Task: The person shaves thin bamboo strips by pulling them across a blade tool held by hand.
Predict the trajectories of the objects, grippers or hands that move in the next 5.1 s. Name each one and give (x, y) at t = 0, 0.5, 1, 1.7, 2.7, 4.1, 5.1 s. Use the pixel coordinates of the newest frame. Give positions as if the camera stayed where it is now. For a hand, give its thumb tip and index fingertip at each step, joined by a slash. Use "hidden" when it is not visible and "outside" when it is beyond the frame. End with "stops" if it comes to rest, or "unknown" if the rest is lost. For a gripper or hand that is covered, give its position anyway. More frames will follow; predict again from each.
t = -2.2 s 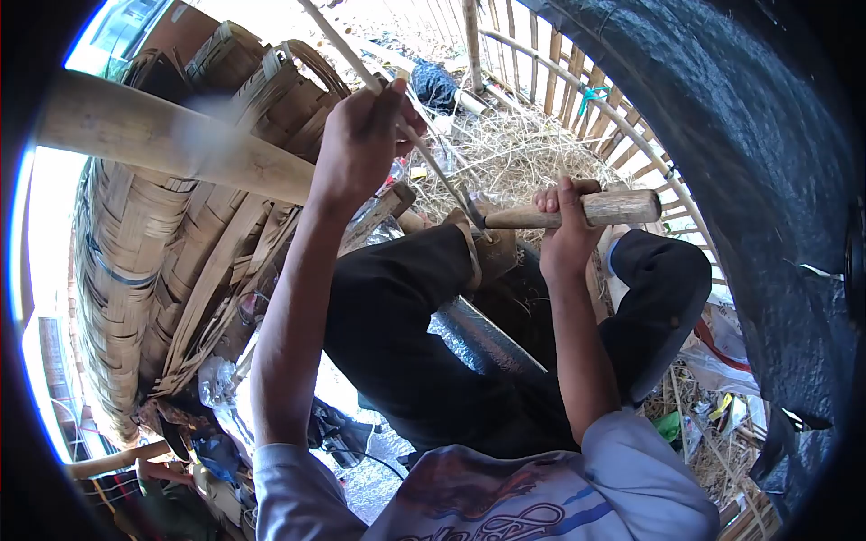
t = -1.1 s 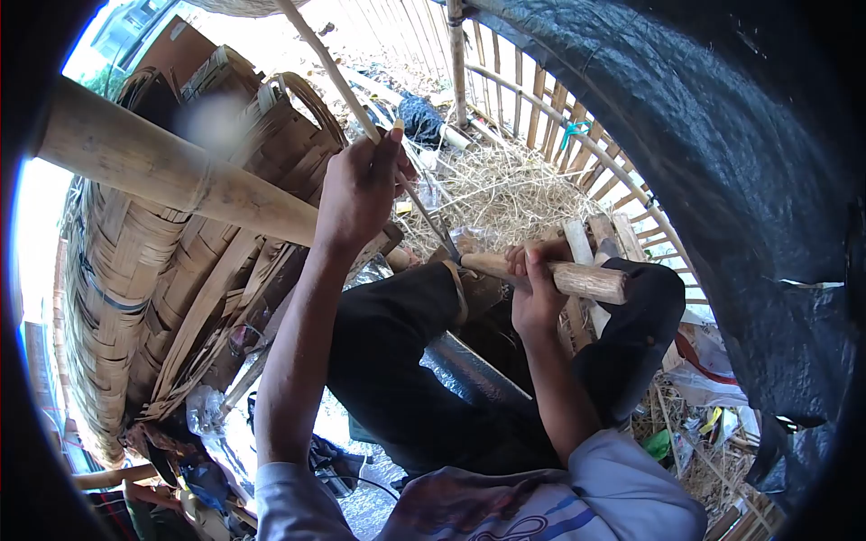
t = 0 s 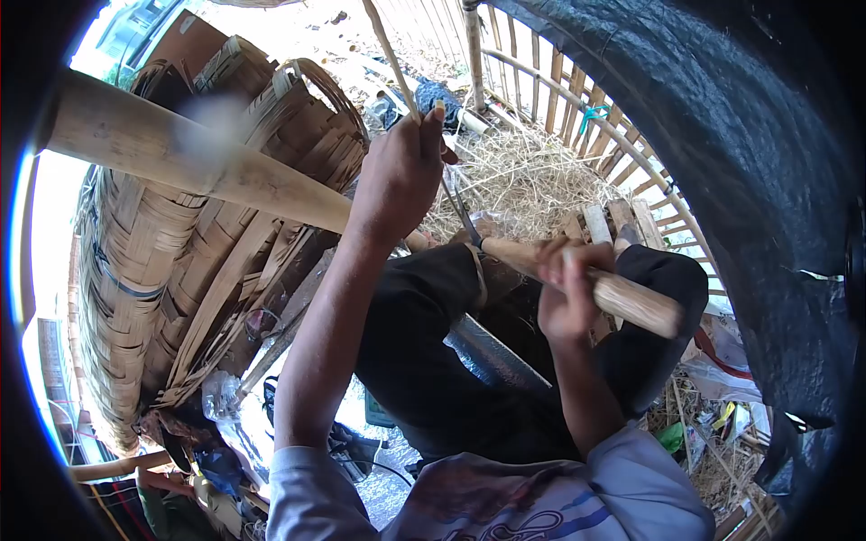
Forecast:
thin bamboo strip: (436, 165) (421, 167) (438, 167) (440, 165) (455, 164) (447, 160) (436, 166)
wooden-handled blade tool: (566, 272) (555, 263) (576, 257) (567, 268) (567, 269) (539, 257) (562, 258)
left hand: (440, 115)/(435, 154) (408, 114)/(419, 149) (434, 118)/(443, 157) (441, 116)/(439, 152) (456, 116)/(450, 152) (439, 110)/(441, 149) (426, 106)/(426, 148)
right hand: (574, 258)/(573, 265) (555, 245)/(557, 250) (586, 236)/(585, 242) (561, 247)/(562, 250) (549, 250)/(556, 251) (526, 244)/(531, 250) (561, 240)/(559, 251)

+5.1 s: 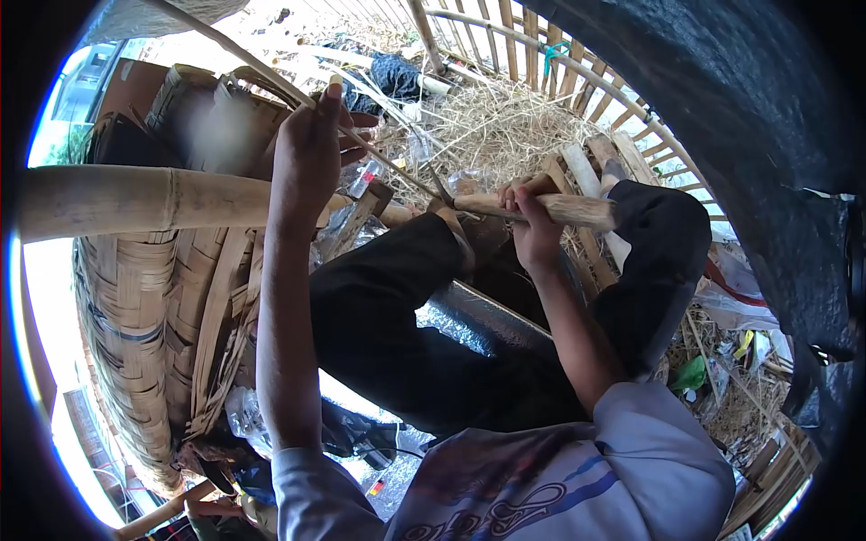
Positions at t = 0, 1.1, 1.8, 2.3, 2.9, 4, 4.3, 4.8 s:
thin bamboo strip: (360, 141) (381, 140) (370, 132) (386, 121) (374, 126) (385, 132) (395, 143) (391, 146)
wooden-handled blade tool: (528, 207) (530, 208) (552, 202) (559, 206) (547, 205) (582, 204) stops
left hand: (332, 84)/(348, 125) (361, 91)/(376, 123) (346, 84)/(362, 114) (370, 81)/(383, 108) (353, 82)/(367, 107) (362, 93)/(368, 99) (371, 108)/(370, 108) (380, 127)/(371, 116)
right hand: (522, 188)/(523, 200) (510, 191)/(521, 199) (550, 175)/(561, 187) (538, 182)/(545, 198) (530, 182)/(542, 190) (565, 186)/(586, 184) stops

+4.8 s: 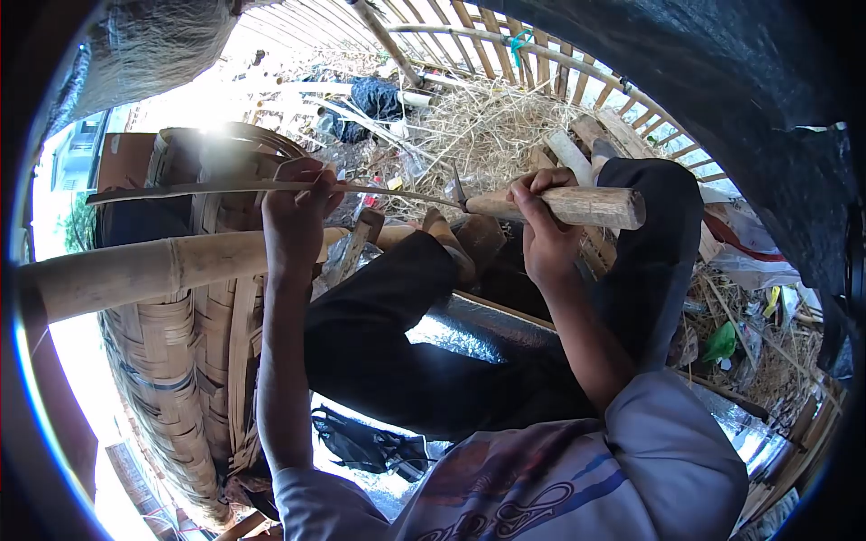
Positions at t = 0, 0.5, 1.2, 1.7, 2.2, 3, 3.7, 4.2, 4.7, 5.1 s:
thin bamboo strip: (345, 188) (342, 196) (332, 194) (320, 194) (362, 176) (367, 172) (374, 164) (387, 164) (353, 175) (246, 230)
wooden-handled blade tool: (544, 206) (526, 224) (505, 250) (563, 197) (513, 228) (514, 258) (485, 256) (529, 266) (566, 237) (541, 230)
left hand: (330, 174)/(322, 165) (343, 190)/(337, 188) (343, 186)/(336, 189) (288, 187)/(281, 192) (232, 219)/(227, 228) (223, 227)/(218, 238) (227, 230)/(219, 242) (225, 229)/(217, 241) (229, 226)/(222, 242) (257, 219)/(248, 219)
right hand: (521, 193)/(538, 187) (502, 213)/(520, 212) (477, 246)/(499, 244) (561, 173)/(567, 164) (463, 242)/(496, 145) (465, 242)/(493, 138) (449, 259)/(481, 132) (460, 257)/(493, 132) (489, 252)/(512, 142) (481, 242)/(482, 182)

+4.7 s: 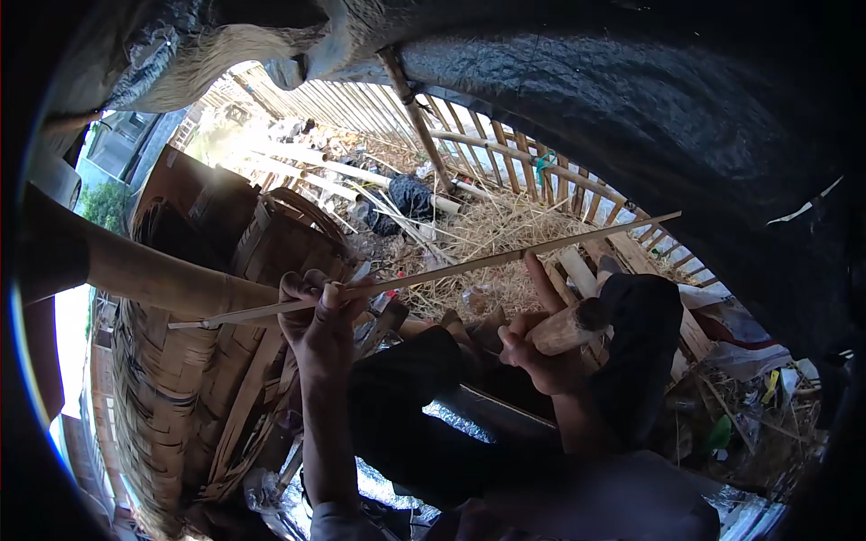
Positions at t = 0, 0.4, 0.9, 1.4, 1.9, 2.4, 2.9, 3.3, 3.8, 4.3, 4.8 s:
thin bamboo strip: (425, 276) (338, 293) (327, 297) (385, 280) (393, 299) (385, 315) (389, 321) (394, 327) (380, 314) (376, 308) (377, 302)
wooden-handled blade tool: (558, 333) (542, 329) (541, 329) (580, 306) (587, 304) (572, 301) (560, 302) (538, 313) (515, 328) stops
left hand: (330, 287)/(317, 296) (351, 288)/(340, 286) (349, 292)/(339, 290) (333, 287)/(316, 284) (403, 303)/(393, 298) (392, 316)/(387, 315) (393, 326)/(395, 326) (398, 333)/(405, 336) (395, 322)/(401, 331) (383, 315)/(399, 322) (384, 312)/(400, 319)
right hand: (504, 339)/(528, 267) (498, 335)/(503, 293) (501, 334)/(505, 304) (542, 306)/(548, 285) (553, 300)/(558, 282) (540, 300)/(544, 283) (531, 300)/(535, 287) (520, 301)/(528, 304) (501, 317)/(507, 322) (502, 308)/(508, 312) (501, 316)/(507, 318)

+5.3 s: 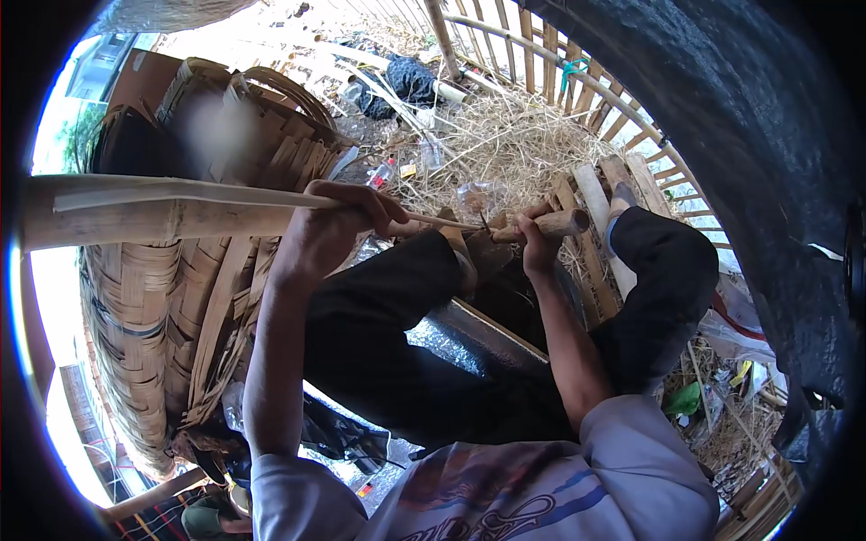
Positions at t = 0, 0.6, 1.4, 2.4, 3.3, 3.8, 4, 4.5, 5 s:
thin bamboo strip: (365, 208) (364, 203) (363, 195) (370, 195) (371, 188) (376, 186) (376, 194) (369, 187) (378, 185)
left hand: (377, 215)/(390, 222) (372, 216)/(387, 224) (362, 208)/(385, 223) (372, 208)/(400, 217) (367, 196)/(396, 206) (371, 187)/(400, 196) (367, 197)/(399, 206) (364, 193)/(392, 202) (375, 192)/(402, 202)
right hand: (520, 219)/(527, 223) (525, 219)/(533, 223) (518, 229)/(526, 232) (510, 234)/(516, 237) (518, 229)/(523, 230) (524, 220)/(530, 221) (516, 230)/(523, 232) (527, 222)/(532, 222) (517, 224)/(525, 225)

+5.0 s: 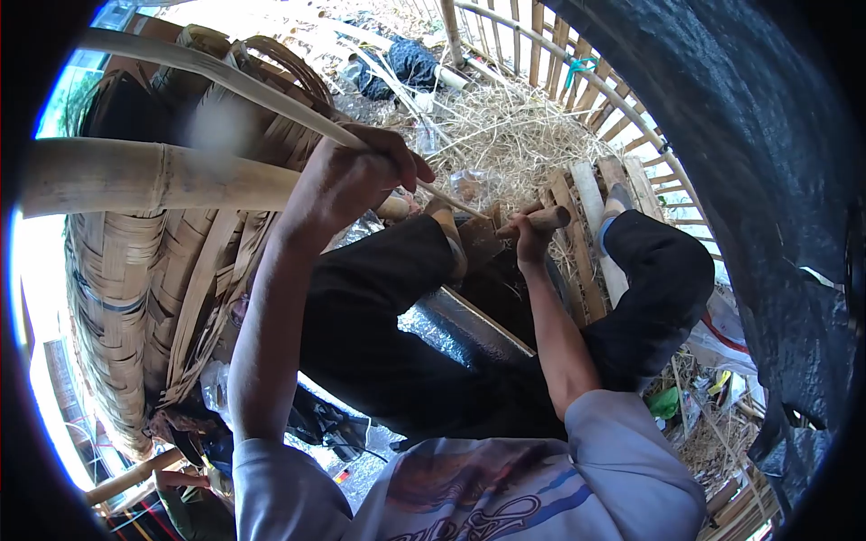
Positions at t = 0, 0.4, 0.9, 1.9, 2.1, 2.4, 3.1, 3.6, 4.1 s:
wooden-handled blade tool: (532, 222) (531, 221) (540, 227) (543, 209) (546, 218) (555, 213) (544, 207) stops
left hand: (380, 169)/(409, 181) (362, 170)/(395, 176) (366, 172)/(399, 182) (380, 186)/(388, 206) (384, 177)/(393, 201) (383, 178)/(391, 203) (392, 184)/(388, 205) (399, 183)/(393, 209) (392, 179)/(389, 205)
right hand: (515, 216)/(523, 217) (518, 211)/(524, 216) (527, 214)/(535, 218) (532, 195)/(539, 201) (540, 206)/(545, 213) (548, 196)/(553, 204) (527, 200)/(533, 204) (528, 198)/(534, 202) (521, 205)/(528, 207)

